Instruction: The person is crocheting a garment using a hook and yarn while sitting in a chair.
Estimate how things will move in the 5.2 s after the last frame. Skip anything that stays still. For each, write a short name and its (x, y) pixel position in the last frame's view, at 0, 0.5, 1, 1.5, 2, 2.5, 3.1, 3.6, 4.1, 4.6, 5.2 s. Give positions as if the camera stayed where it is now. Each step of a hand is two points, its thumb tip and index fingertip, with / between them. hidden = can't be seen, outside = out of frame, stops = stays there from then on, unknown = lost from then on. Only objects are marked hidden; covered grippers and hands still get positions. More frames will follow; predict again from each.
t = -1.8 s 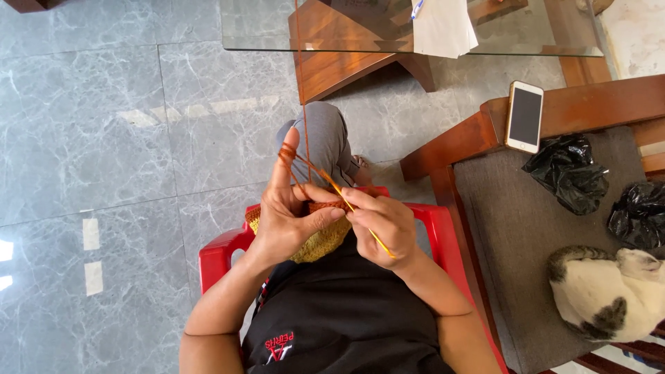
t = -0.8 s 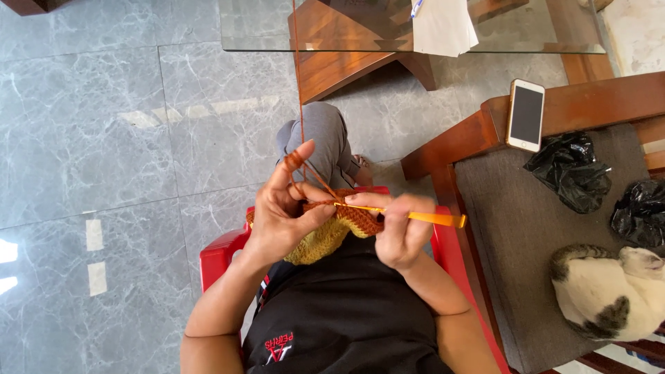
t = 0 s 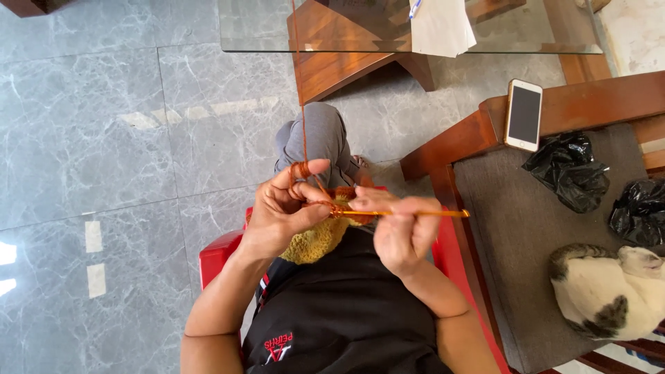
gold crochet hook: (400, 213) (388, 192) (374, 219) (398, 218) (382, 195) (379, 199) (370, 209) (394, 202) (365, 183) (306, 201) (385, 187)
yellow crochet piece with rust border: (319, 235) (313, 225) (318, 234) (318, 230) (320, 230) (317, 230) (313, 235) (310, 237) (311, 230) (291, 168) (310, 164)
rust-colored yarn strand: (304, 140) (273, 135) (299, 129) (299, 134) (305, 139) (301, 139) (302, 129) (293, 136) (290, 111) (230, 98) (287, 105)
left hand: (331, 216)/(323, 163) (300, 182)/(284, 195) (345, 212)/(306, 141) (329, 214)/(311, 145) (332, 211)/(317, 151) (281, 243)/(279, 181) (333, 215)/(308, 138) (327, 220)/(324, 162) (325, 196)/(328, 190) (238, 203)/(237, 195) (345, 187)/(344, 189)
right hand: (405, 215)/(391, 214) (398, 190)/(389, 190) (376, 202)/(351, 202) (389, 216)/(387, 216) (381, 194)/(379, 194) (390, 196)/(386, 195) (365, 209)/(363, 210) (401, 203)/(396, 197) (349, 204)/(358, 173) (344, 171)/(315, 176) (365, 188)/(355, 182)

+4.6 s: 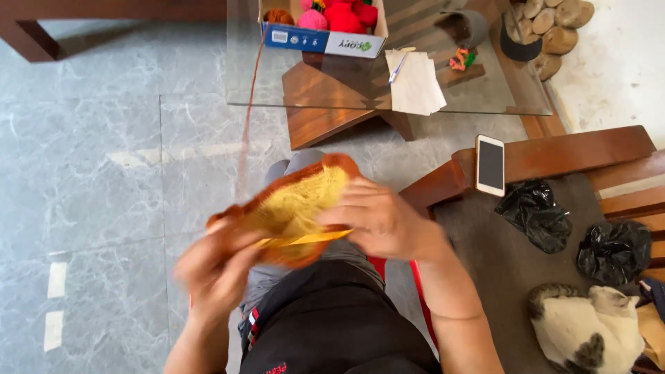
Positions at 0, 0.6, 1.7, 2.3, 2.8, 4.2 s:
gold crochet hook: (306, 239) (372, 228) (365, 244) (372, 225) (363, 246) (380, 247)
yellow crochet piece with rust border: (294, 210) (306, 207) (315, 229) (324, 257) (330, 249) (322, 267)
rust-colored yarn strand: (245, 151) (288, 156) (271, 169) (277, 166) (131, 217) (40, 248)
left hand: (245, 240)/(245, 233) (338, 228)/(336, 230) (270, 211)/(272, 207) (310, 236)/(305, 210) (124, 259)/(123, 252) (301, 243)/(293, 193)
right hand: (339, 213)/(316, 217) (355, 229)/(346, 224) (362, 240)/(352, 241) (369, 230)/(360, 235) (360, 252)/(355, 258) (378, 260)/(366, 265)

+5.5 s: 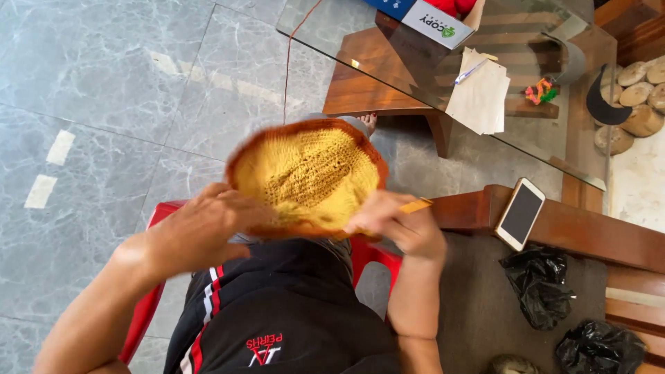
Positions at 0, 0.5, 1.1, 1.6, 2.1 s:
gold crochet hook: (393, 213) (390, 197) (385, 187) (382, 207) (381, 199)
left hand: (247, 249)/(284, 211) (313, 213)/(308, 220) (299, 196)/(288, 213) (306, 190)/(284, 203) (310, 199)/(279, 208)
right hand: (378, 226)/(357, 234) (393, 194)/(381, 197) (390, 181)/(381, 183) (383, 205)/(371, 209) (382, 197)/(372, 200)

